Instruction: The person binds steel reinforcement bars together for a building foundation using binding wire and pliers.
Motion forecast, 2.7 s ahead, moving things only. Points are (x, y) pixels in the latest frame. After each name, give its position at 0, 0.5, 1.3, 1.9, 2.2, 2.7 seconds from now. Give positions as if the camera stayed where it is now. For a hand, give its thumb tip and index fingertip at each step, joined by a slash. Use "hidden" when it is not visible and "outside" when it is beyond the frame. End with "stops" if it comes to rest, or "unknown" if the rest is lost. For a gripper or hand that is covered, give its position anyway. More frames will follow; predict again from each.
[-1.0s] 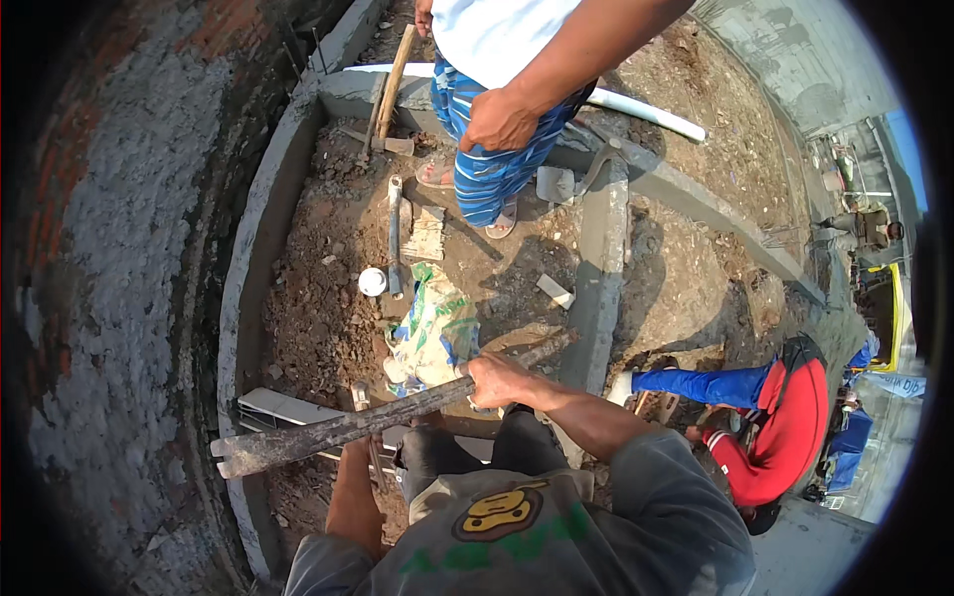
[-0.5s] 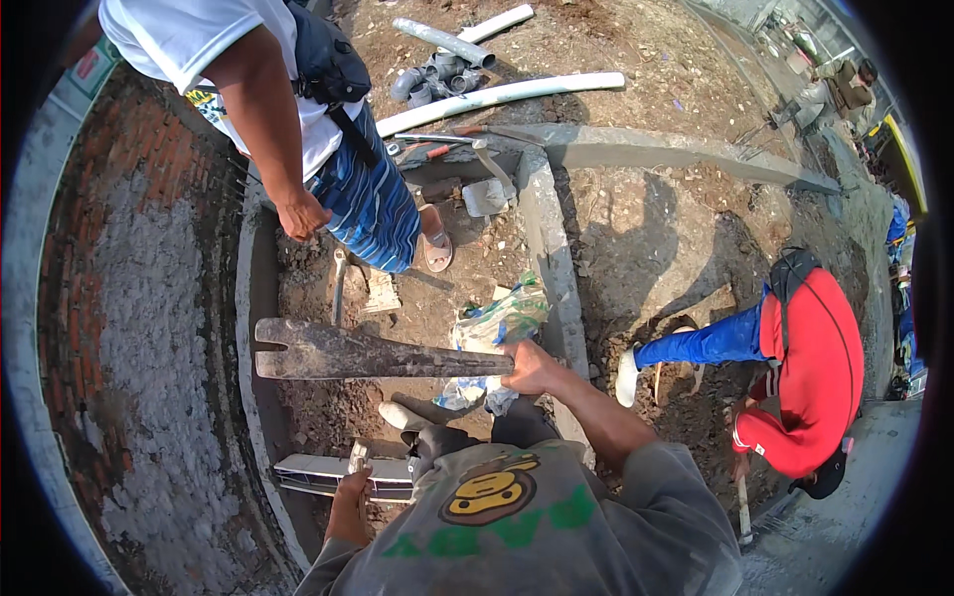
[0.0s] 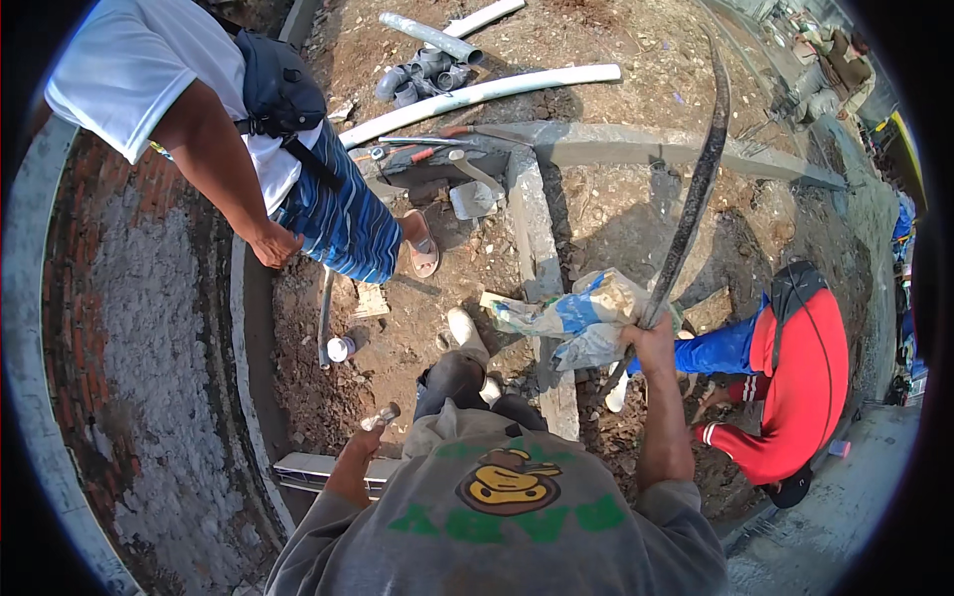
long flat steel pry bar: (683, 238) (772, 212) outside outside outside outside
crumpled printed cement sack: (584, 317) (648, 255) (590, 22) (505, 4) (509, 14) (509, 14)
small hammer: (379, 419) (390, 358) (426, 319) (432, 290) (426, 289) (411, 281)
left hand: (381, 422)/(378, 446) (392, 357)/(391, 388) (427, 316)/(441, 346) (430, 284)/(449, 320) (425, 287)/(443, 320) (410, 272)/(432, 303)
right hand: (625, 335)/(624, 316) (696, 272)/(709, 256) outside outside outside outside

